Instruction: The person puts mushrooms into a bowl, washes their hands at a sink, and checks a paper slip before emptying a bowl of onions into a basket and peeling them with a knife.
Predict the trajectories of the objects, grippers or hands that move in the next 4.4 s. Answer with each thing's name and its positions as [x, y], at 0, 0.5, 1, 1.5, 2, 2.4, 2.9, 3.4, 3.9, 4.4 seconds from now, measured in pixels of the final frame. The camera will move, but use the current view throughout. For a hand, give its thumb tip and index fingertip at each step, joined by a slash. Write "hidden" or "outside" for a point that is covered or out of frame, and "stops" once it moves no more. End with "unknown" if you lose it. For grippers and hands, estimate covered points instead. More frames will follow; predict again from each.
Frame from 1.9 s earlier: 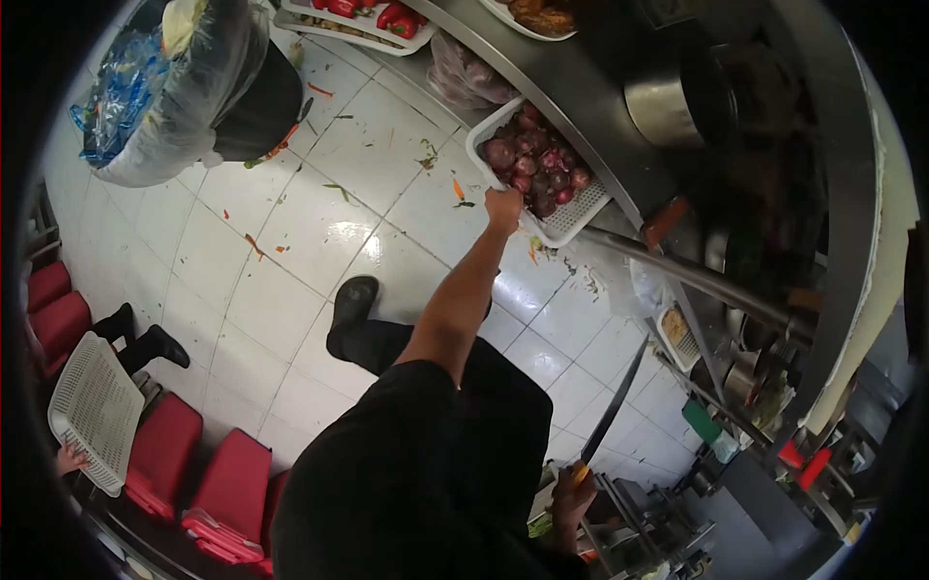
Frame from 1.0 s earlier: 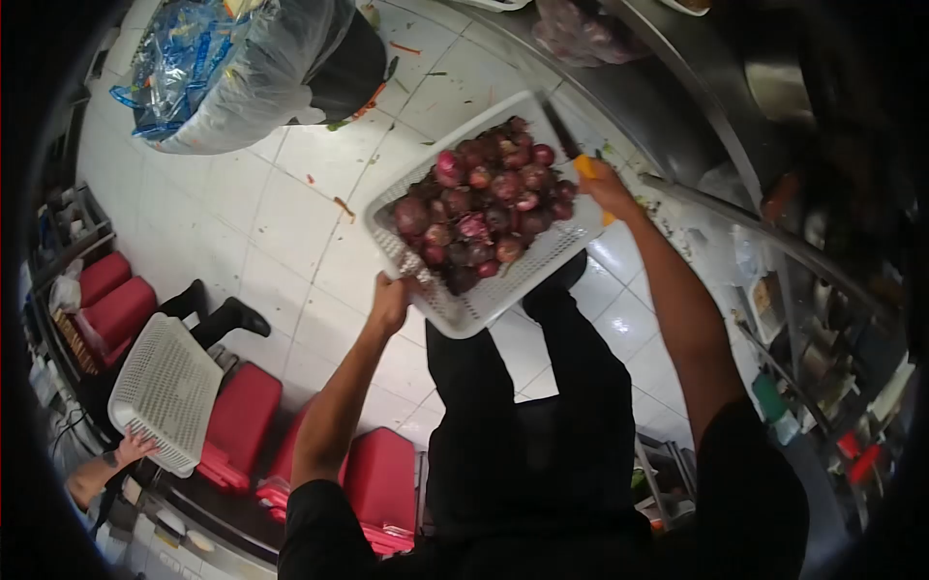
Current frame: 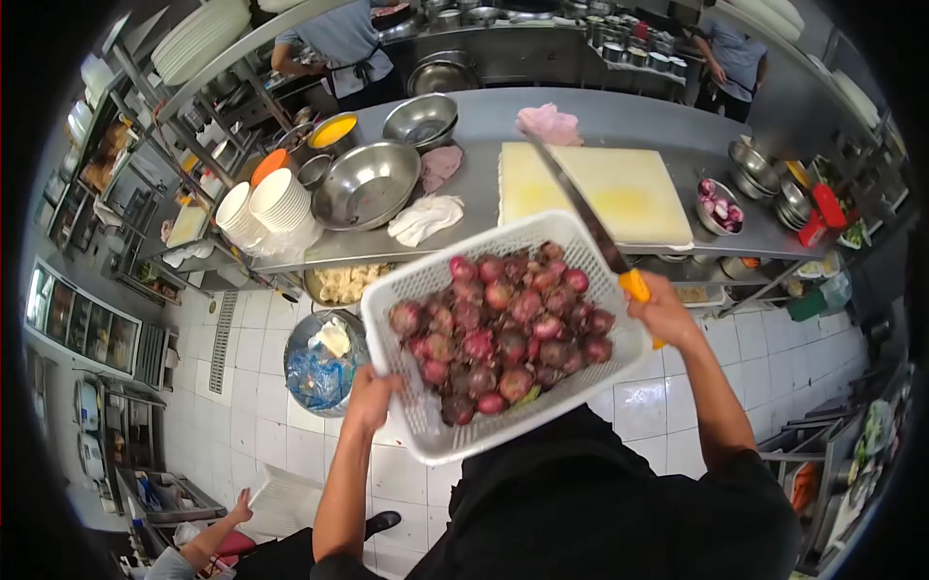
white plastic basket of red onions: [505, 333] [570, 199] stops
long knife with yellow handle: [598, 232] [652, 130] [653, 122] [582, 133] [614, 162] [626, 162] [629, 147] [586, 126] [609, 132] [620, 139]
large steel colander: [366, 184] [366, 184] [368, 188] [380, 141] [523, 71] [548, 85] [454, 100] [421, 252] [400, 199] [404, 200]
left hand: [400, 382]/[408, 368] [497, 195]/[497, 190] [345, 217]/[343, 226] [339, 177]/[330, 172] [460, 78]/[458, 67] [486, 88]/[482, 76] [405, 132]/[394, 119] [366, 295]/[362, 287] [373, 235]/[365, 236] [563, 138]/[548, 123]
right hand: [632, 309]/[627, 296] [674, 185]/[671, 180] [668, 176]/[664, 166] [603, 175]/[607, 178] [636, 194]/[644, 186] [653, 208]/[661, 207] [648, 197]/[655, 186] [605, 177]/[610, 161] [617, 175]/[640, 144] [628, 183]/[646, 167]

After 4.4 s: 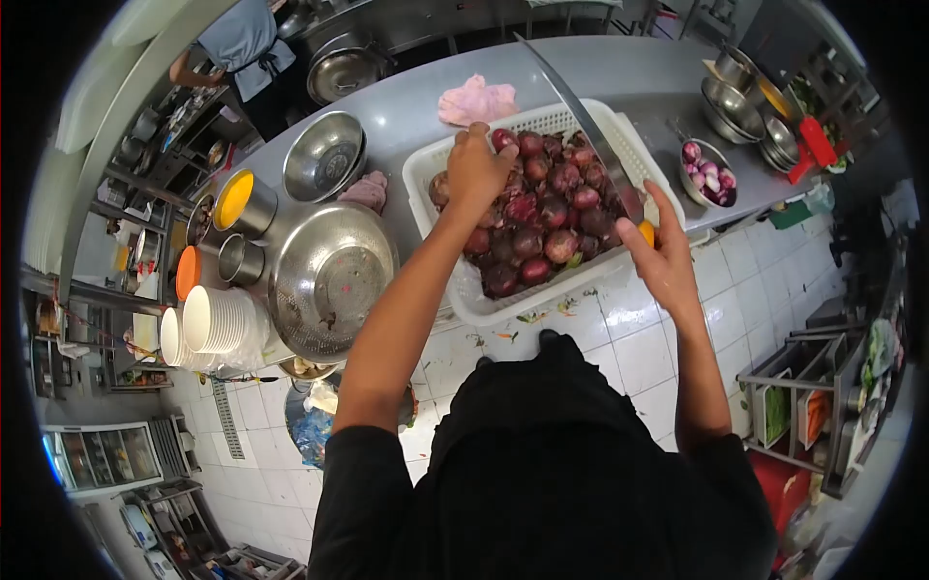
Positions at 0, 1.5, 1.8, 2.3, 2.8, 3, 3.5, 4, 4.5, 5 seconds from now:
long knife with yellow handle: [602, 152] [483, 183] [470, 179] [462, 194] [477, 201] [512, 180] [532, 165] [552, 179] [513, 197] [503, 191]
left hand: [513, 149]/[485, 130] [531, 224]/[517, 205] [522, 232]/[501, 199] [508, 240]/[482, 208] [512, 237]/[506, 212] [510, 234]/[509, 203] [512, 232]/[504, 203] [492, 221]/[495, 196] [523, 224]/[518, 197] [537, 241]/[526, 210]
right hand: [625, 227]/[643, 186] [558, 238]/[552, 198] [538, 245]/[538, 201] [524, 252]/[525, 205] [540, 248]/[533, 207] [564, 220]/[532, 220] [578, 194]/[592, 242] [582, 196]/[559, 204] [568, 245]/[564, 223] [563, 247]/[559, 214]

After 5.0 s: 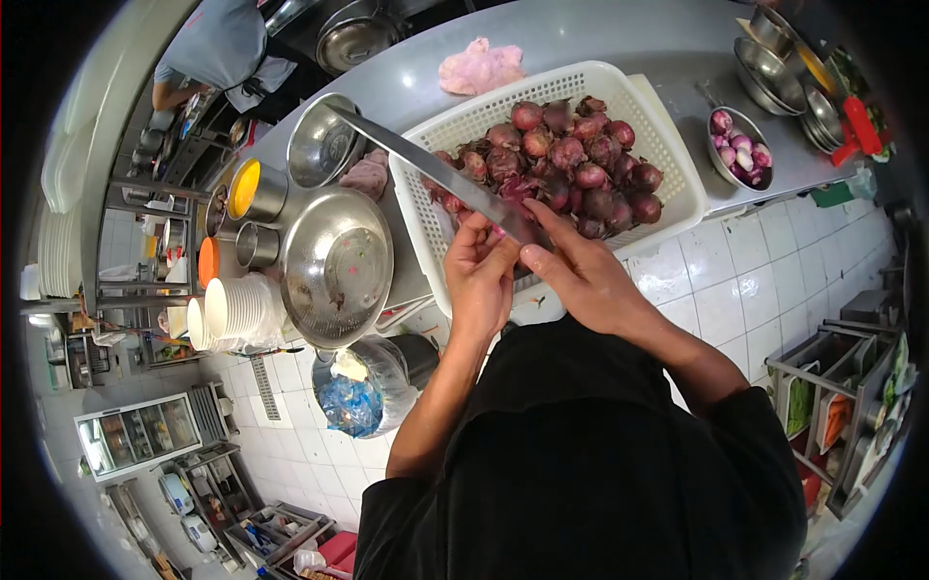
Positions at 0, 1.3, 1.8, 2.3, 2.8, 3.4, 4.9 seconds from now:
long knife with yellow handle: [467, 190] [539, 158] [474, 177] [508, 172] [534, 172] [445, 187] [446, 196]
left hand: [513, 241]/[501, 206] [474, 228]/[473, 194] [513, 222]/[496, 190] [502, 238]/[489, 200] [491, 239]/[483, 196] [507, 241]/[485, 215] [512, 239]/[488, 217]
right hand: [531, 256]/[540, 209] [566, 179]/[556, 207] [541, 239]/[539, 202] [559, 205]/[582, 259] [565, 198]/[548, 187] [523, 256]/[533, 207] [525, 263]/[531, 211]

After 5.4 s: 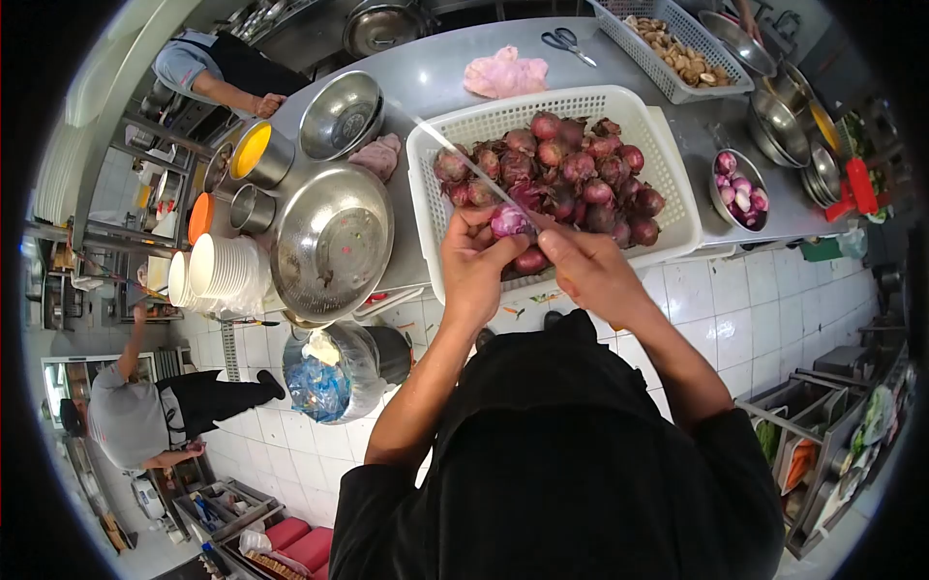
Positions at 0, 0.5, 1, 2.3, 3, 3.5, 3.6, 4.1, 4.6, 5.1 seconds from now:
long knife with yellow handle: [493, 184] [547, 166] [487, 187] [470, 164] [511, 186] [546, 163] [550, 158] [464, 181] [467, 174] [522, 175]
left hand: [518, 237]/[498, 214] [509, 241]/[500, 193] [525, 242]/[523, 212] [520, 226]/[502, 193] [519, 233]/[499, 201] [509, 230]/[493, 185] [508, 228]/[494, 188] [521, 231]/[501, 199] [523, 231]/[500, 208] [517, 231]/[495, 207]
right hand: [547, 236]/[529, 226] [579, 195]/[579, 233] [559, 239]/[553, 205] [537, 236]/[549, 198] [550, 222]/[535, 237] [581, 192]/[577, 231] [582, 186]/[587, 231] [539, 251]/[549, 200] [539, 247]/[546, 201] [553, 215]/[541, 201]

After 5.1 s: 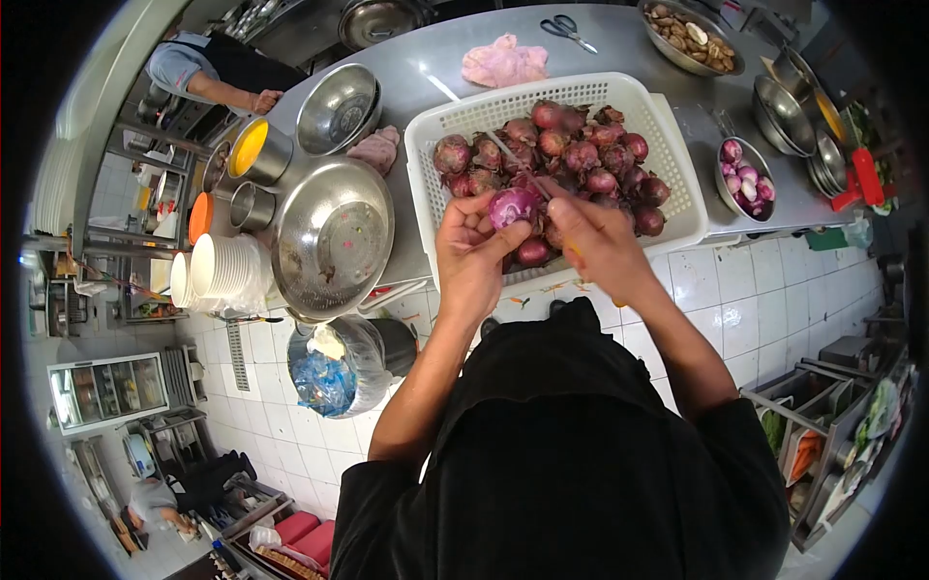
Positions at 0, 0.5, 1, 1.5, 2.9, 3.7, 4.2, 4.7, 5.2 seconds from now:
long knife with yellow handle: [523, 167] [547, 151] [476, 163] [534, 148] [521, 160] [518, 164] [531, 160] [614, 136] [704, 180]
small red onion: [512, 210] [506, 204] [516, 199] [522, 205] [500, 212] [503, 216] [391, 243] [347, 231] [347, 231]
left hand: [519, 225]/[495, 200] [515, 220]/[494, 179] [526, 219]/[508, 194] [524, 223]/[506, 191] [501, 230]/[484, 190] [501, 227]/[498, 193] [391, 257]/[379, 223] [399, 197]/[374, 167] [552, 138]/[571, 111]
right hand: [556, 208]/[543, 193] [572, 190]/[561, 186] [547, 234]/[552, 190] [578, 180]/[596, 235] [562, 188]/[583, 246] [564, 182]/[582, 255] [568, 174]/[577, 227] [641, 164]/[626, 188] [729, 216]/[702, 203]

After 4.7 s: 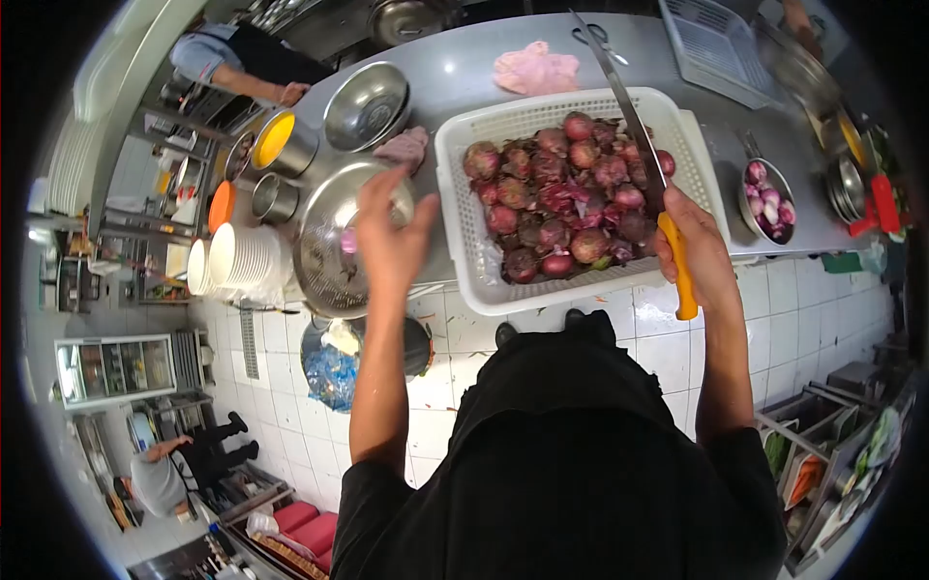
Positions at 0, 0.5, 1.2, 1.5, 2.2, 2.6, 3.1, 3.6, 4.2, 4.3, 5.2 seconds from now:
long knife with yellow handle: [647, 157] [731, 205] [572, 199] [550, 207] [566, 213] [549, 190] [584, 194] [549, 205] [513, 193] [509, 192] [591, 205]
small red onion: hidden hidden [522, 178] [500, 190] [553, 234] [541, 231] [521, 215] [518, 209] [525, 217] [523, 218] [550, 226]
left hand: [430, 202]/[406, 170] [583, 150]/[602, 125] [532, 188]/[535, 163] [518, 199]/[516, 176] [545, 252]/[548, 209] [546, 245]/[533, 207] [504, 229]/[512, 191] [509, 220]/[510, 192] [534, 227]/[534, 203] [532, 226]/[532, 202] [549, 235]/[544, 196]
right hand: [672, 186]/[656, 208] [753, 243]/[727, 226] [631, 277]/[635, 232] [612, 282]/[622, 236] [601, 248]/[582, 225] [594, 235]/[570, 224] [603, 217]/[589, 197] [593, 249]/[589, 219] [571, 256]/[583, 213] [568, 254]/[579, 213] [607, 206]/[585, 197]

